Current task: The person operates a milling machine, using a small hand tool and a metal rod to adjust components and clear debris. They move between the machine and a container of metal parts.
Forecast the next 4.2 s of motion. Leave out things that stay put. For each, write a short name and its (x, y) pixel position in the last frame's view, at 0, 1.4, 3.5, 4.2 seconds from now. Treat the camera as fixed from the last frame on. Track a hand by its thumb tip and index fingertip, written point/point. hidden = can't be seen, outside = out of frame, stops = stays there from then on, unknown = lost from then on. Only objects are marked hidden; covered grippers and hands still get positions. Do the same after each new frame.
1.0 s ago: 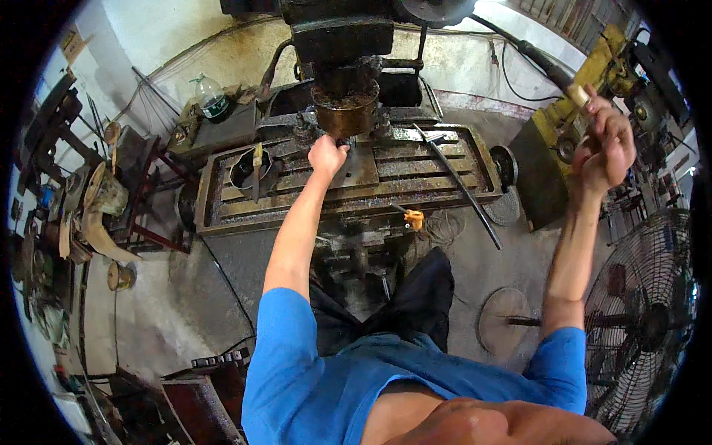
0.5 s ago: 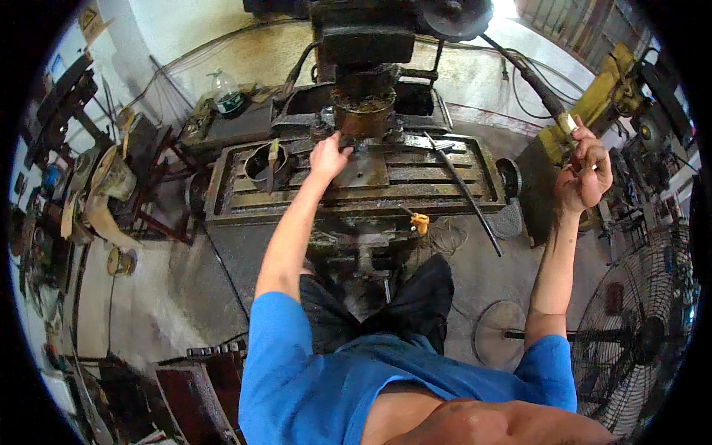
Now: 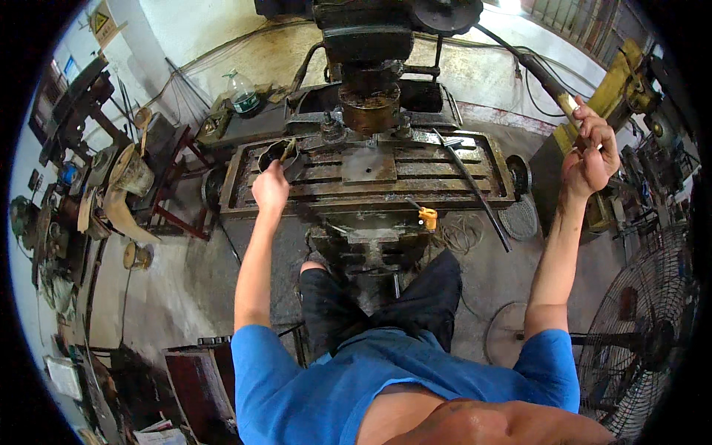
long feed lever with pale grip: (551, 85) (534, 100) hidden hidden
left hand: (286, 170)/(281, 162) (285, 173)/(281, 161) (225, 406)/(224, 409) (220, 400)/(222, 399)
right hand: (588, 148)/(590, 144) (566, 172)/(566, 174) unknown

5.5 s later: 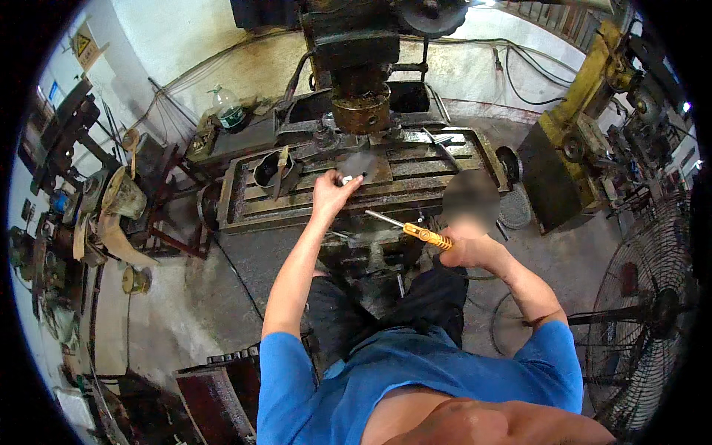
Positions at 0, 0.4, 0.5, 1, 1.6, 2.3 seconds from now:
long feed lever with pale grip: hidden hidden hidden hidden outside (536, 73)
orange air blow gun: (421, 233) (473, 175) (449, 178) (423, 217) stops
small metal workpiece: (346, 179) (354, 167) (353, 163) (362, 156) (356, 146) (357, 146)
left hand: (356, 180)/(343, 182) (357, 174)/(351, 162) (352, 173)/(351, 161) (362, 159)/(361, 153) (360, 152)/(351, 149) (362, 152)/(349, 152)
right hand: (447, 256)/(450, 249) (465, 199)/(450, 182) (456, 198)/(442, 187) (445, 228)/(443, 217) (615, 24)/outside (578, 129)/(578, 117)

